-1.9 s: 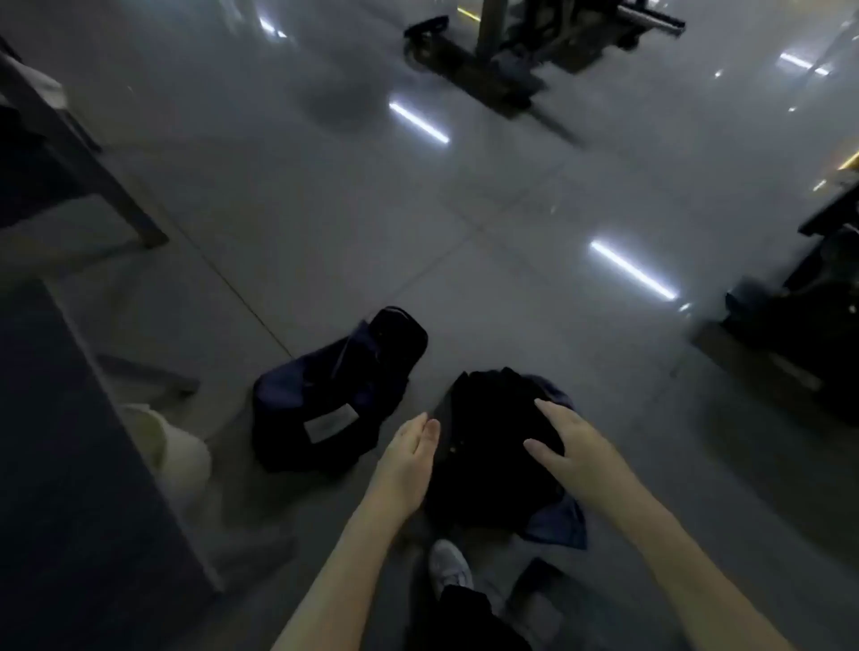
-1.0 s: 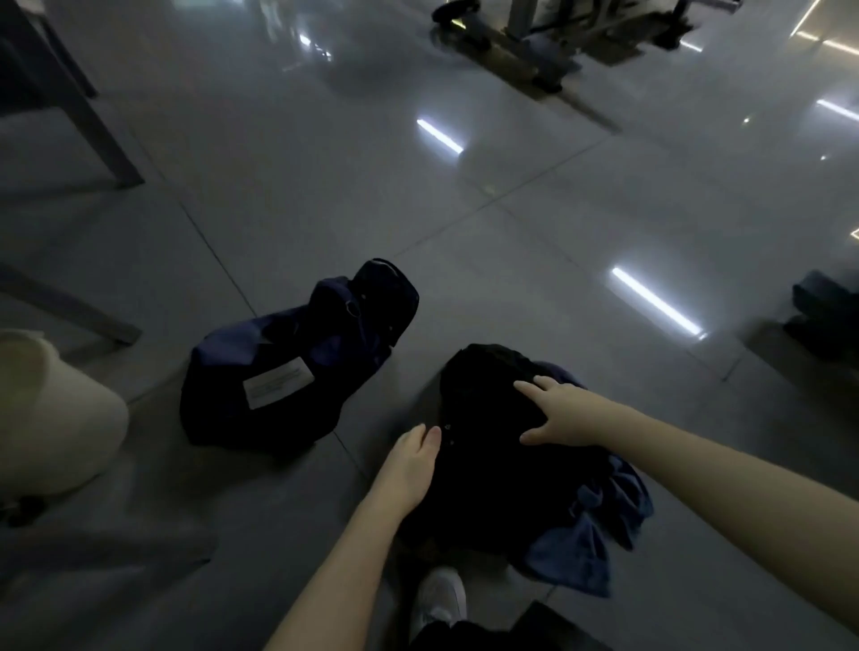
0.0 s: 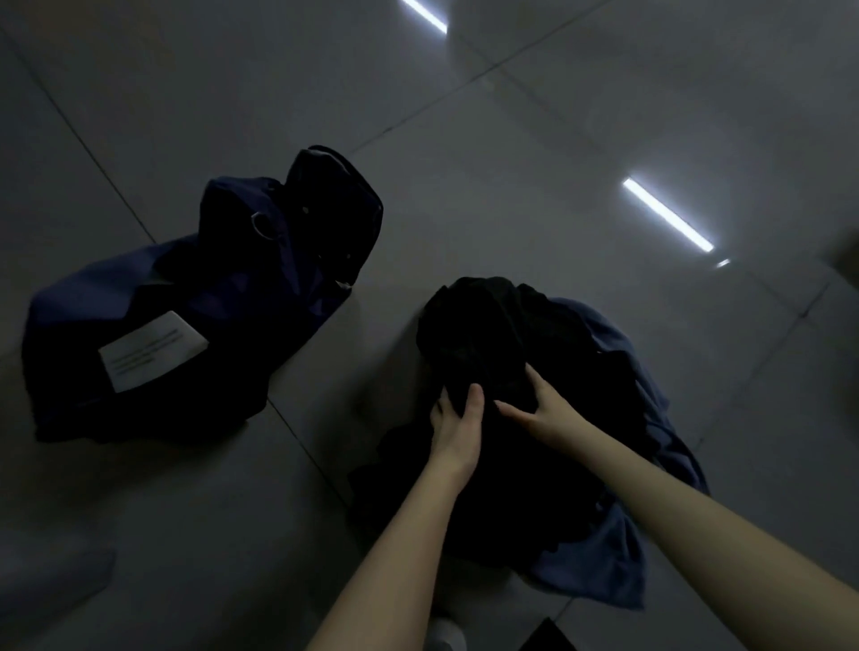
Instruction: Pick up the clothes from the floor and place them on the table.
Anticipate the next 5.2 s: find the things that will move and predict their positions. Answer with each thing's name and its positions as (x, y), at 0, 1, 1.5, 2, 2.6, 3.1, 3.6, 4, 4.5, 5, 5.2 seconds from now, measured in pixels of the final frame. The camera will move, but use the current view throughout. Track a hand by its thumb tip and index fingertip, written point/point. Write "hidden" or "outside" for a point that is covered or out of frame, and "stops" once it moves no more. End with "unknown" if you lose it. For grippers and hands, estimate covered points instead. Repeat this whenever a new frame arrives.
bundle of black clothes: (494, 396) (446, 321) hidden hidden outside outside outside outside outside stops
left hand: (473, 380)/(450, 377) (392, 276)/(399, 227) unknown
right hand: (482, 403)/(517, 361) (420, 368)/(420, 254) unknown

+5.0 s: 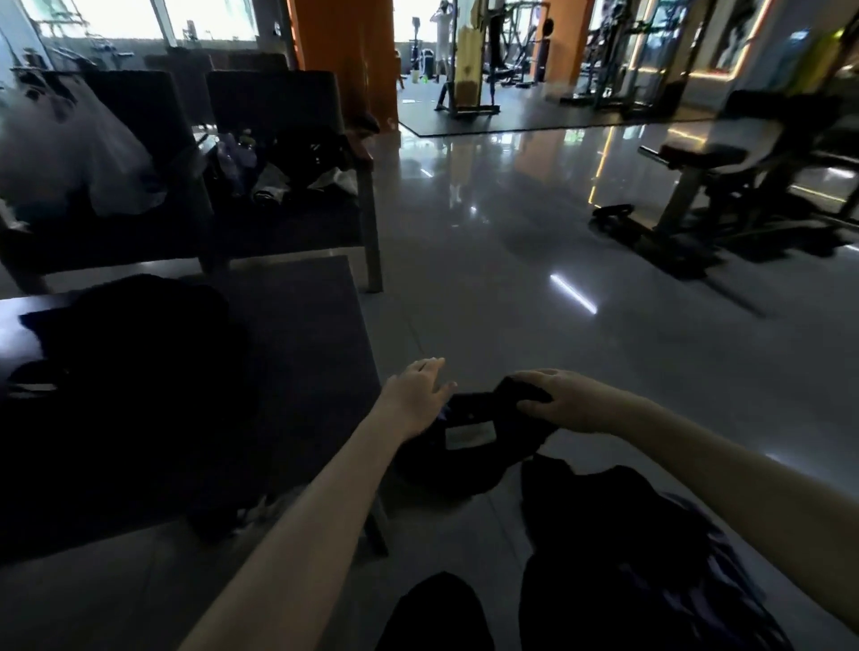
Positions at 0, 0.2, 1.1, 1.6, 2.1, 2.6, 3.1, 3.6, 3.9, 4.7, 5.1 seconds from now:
bundle of black and blue clothes: (638, 564) (638, 564) (638, 564) (638, 564) (649, 568) (612, 529) (611, 439) (549, 333) (424, 283) (297, 363) (302, 351)
left hand: (452, 381)/(439, 355) (531, 410)/(517, 385) (588, 510)/(560, 487) (596, 510)/(564, 478) (625, 522)/(596, 497) (617, 506)/(594, 500) (615, 421)/(598, 412) (549, 311)/(538, 296) (419, 253)/(390, 246) (270, 382)/(225, 343) (279, 374)/(248, 340)
right hand: (516, 405)/(511, 370) (595, 426)/(588, 394) (643, 537)/(669, 520) (693, 554)/(742, 578) (679, 549)/(710, 568) (624, 499)/(634, 494) (620, 418)/(629, 407) (563, 299)/(573, 278) (422, 246)/(429, 224) (281, 382)/(310, 340) (294, 373)/(302, 329)

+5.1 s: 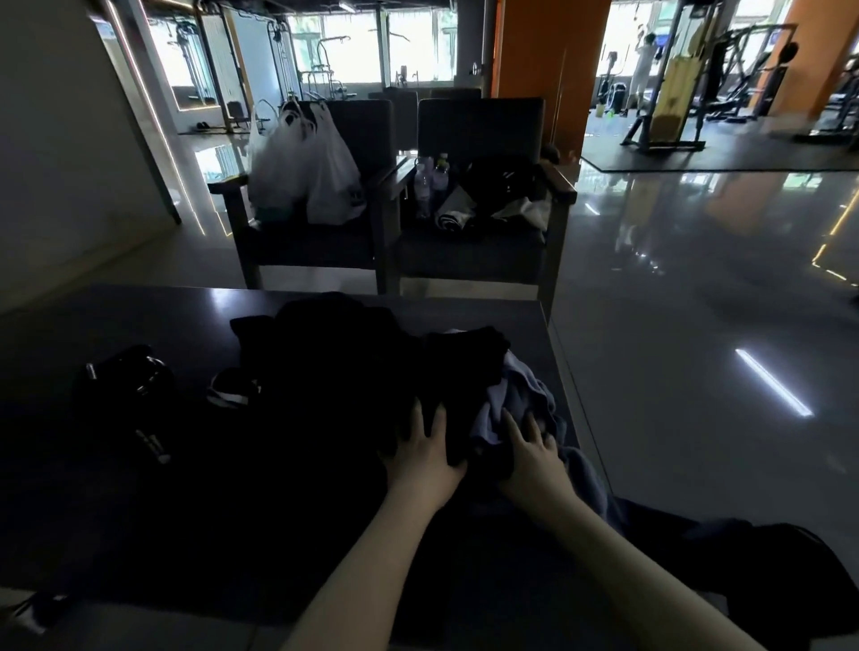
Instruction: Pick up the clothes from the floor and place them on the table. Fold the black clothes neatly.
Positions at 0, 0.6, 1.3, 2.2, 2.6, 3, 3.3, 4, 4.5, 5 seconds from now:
bundle of black and blue clothes: (476, 409) (461, 355) stops
navy duffel bag: (738, 570) (738, 570) (738, 570) (710, 580) (695, 578) (695, 585) (709, 586) (728, 596) stops
left hand: (468, 456)/(440, 399) (464, 379)/(433, 342) (591, 457)/(569, 412) (685, 603)/(665, 566) (630, 560)/(632, 531) (626, 564)/(624, 546) (614, 555)/(615, 538) (695, 506)/(665, 492) (583, 466)/(551, 441) (399, 490)/(377, 461)
right hand: (486, 459)/(505, 402) (474, 384)/(490, 340) (653, 498)/(660, 451) (746, 623)/outside (720, 600)/(723, 623) (740, 647)/outside (766, 643)/outside (757, 557)/(759, 562) (666, 489)/(657, 488) (484, 490)/(488, 466)

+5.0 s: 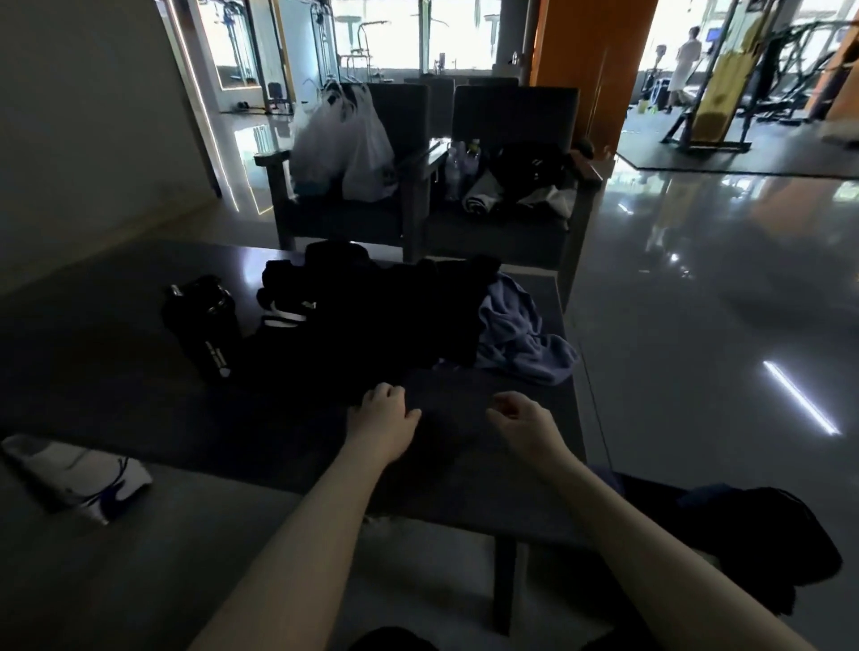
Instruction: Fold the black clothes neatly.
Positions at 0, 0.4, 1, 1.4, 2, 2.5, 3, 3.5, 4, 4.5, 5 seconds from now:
black shorts with white stripes: hidden hidden (371, 384) (400, 369) (448, 378) (441, 390) (431, 371) (438, 359) (415, 376) (520, 321) (539, 308)
left hand: (418, 405)/(400, 385) (392, 400)/(371, 357) (406, 369)/(395, 367) (416, 351)/(403, 359) (398, 365)/(399, 353) (434, 349)/(432, 345) (372, 354)/(365, 357) (440, 222)/(445, 236) (378, 229)/(408, 222) (432, 394)/(440, 387) (485, 401)/(489, 390)
right hand: (488, 409)/(494, 394) (447, 405)/(452, 389) (440, 407)/(447, 381) (420, 392)/(416, 377) (534, 357)/(509, 357) (467, 390)/(470, 341) (483, 300)/(461, 292) (429, 322)/(430, 269) (448, 276)/(441, 271) (528, 170)/(515, 141) (554, 153)/(541, 139)

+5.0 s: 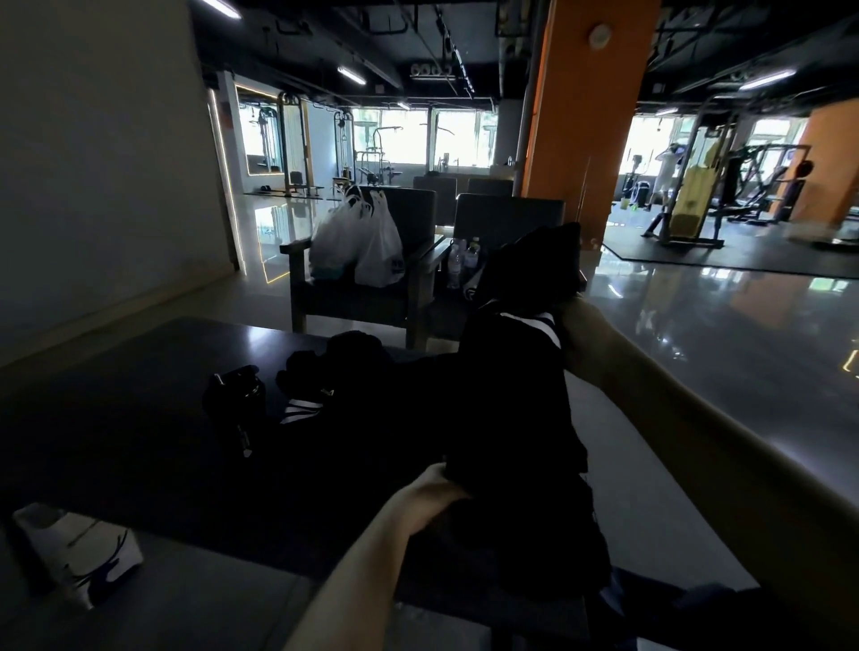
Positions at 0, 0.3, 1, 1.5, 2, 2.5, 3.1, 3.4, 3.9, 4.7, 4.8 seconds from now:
black shorts with white stripes: (523, 416) (481, 447) (413, 495) (436, 487) (465, 490) (517, 460) (504, 469) (489, 469) (458, 438) (475, 491) (467, 507)
left hand: (480, 492)/(484, 482) (412, 466)/(422, 451) (397, 398)/(396, 408) (455, 431)/(445, 400) (472, 399)/(470, 432) (479, 515)/(461, 441) (424, 485)/(421, 439) (380, 428)/(373, 418) (364, 274)/(343, 267) (360, 289)/(335, 288) (385, 301)/(352, 305)
right hand: (531, 305)/(521, 298) (532, 359)/(524, 350) (413, 503)/(405, 393) (455, 371)/(449, 380) (487, 348)/(488, 372) (545, 291)/(540, 335) (597, 332)/(576, 302) (609, 405)/(612, 373) (634, 310)/(650, 309) (624, 316)/(618, 296) (597, 317)/(587, 296)

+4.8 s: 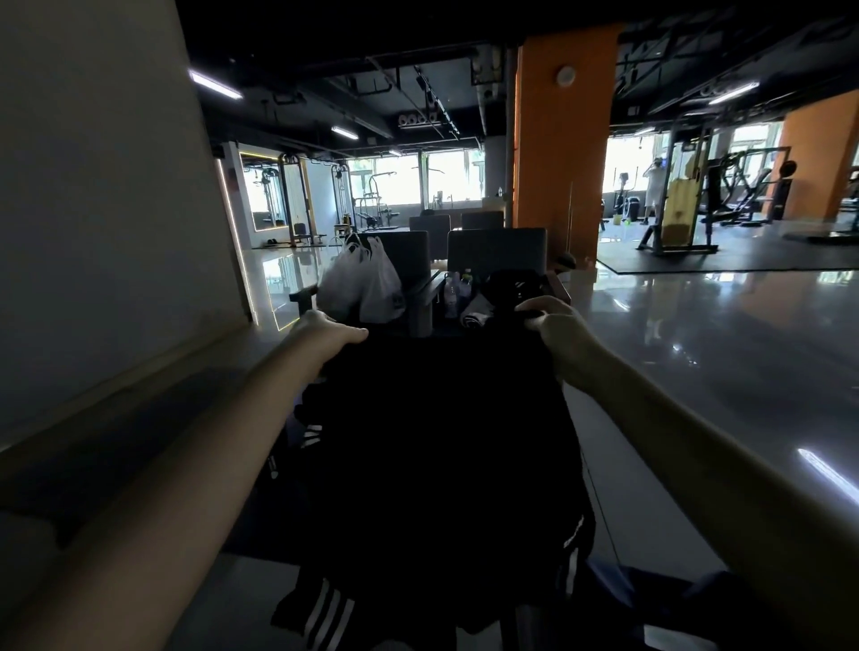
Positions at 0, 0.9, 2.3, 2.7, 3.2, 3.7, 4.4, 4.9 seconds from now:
black shorts with white stripes: (443, 477) (460, 487) (439, 510) (443, 503) (449, 484) (409, 498) (451, 520) (465, 524)
left hand: (371, 330)/(348, 336) (441, 338)/(444, 323) (466, 353)/(460, 354) (473, 363)/(462, 357) (416, 467)/(410, 467) (359, 452)/(349, 455) (387, 455)/(387, 457) (408, 477)/(404, 462)
right hand: (527, 327)/(514, 312) (458, 319)/(458, 325) (465, 405)/(461, 375) (462, 390)/(469, 387) (506, 348)/(505, 350) (521, 410)/(525, 425) (549, 475)/(556, 490) (546, 491)/(556, 467)

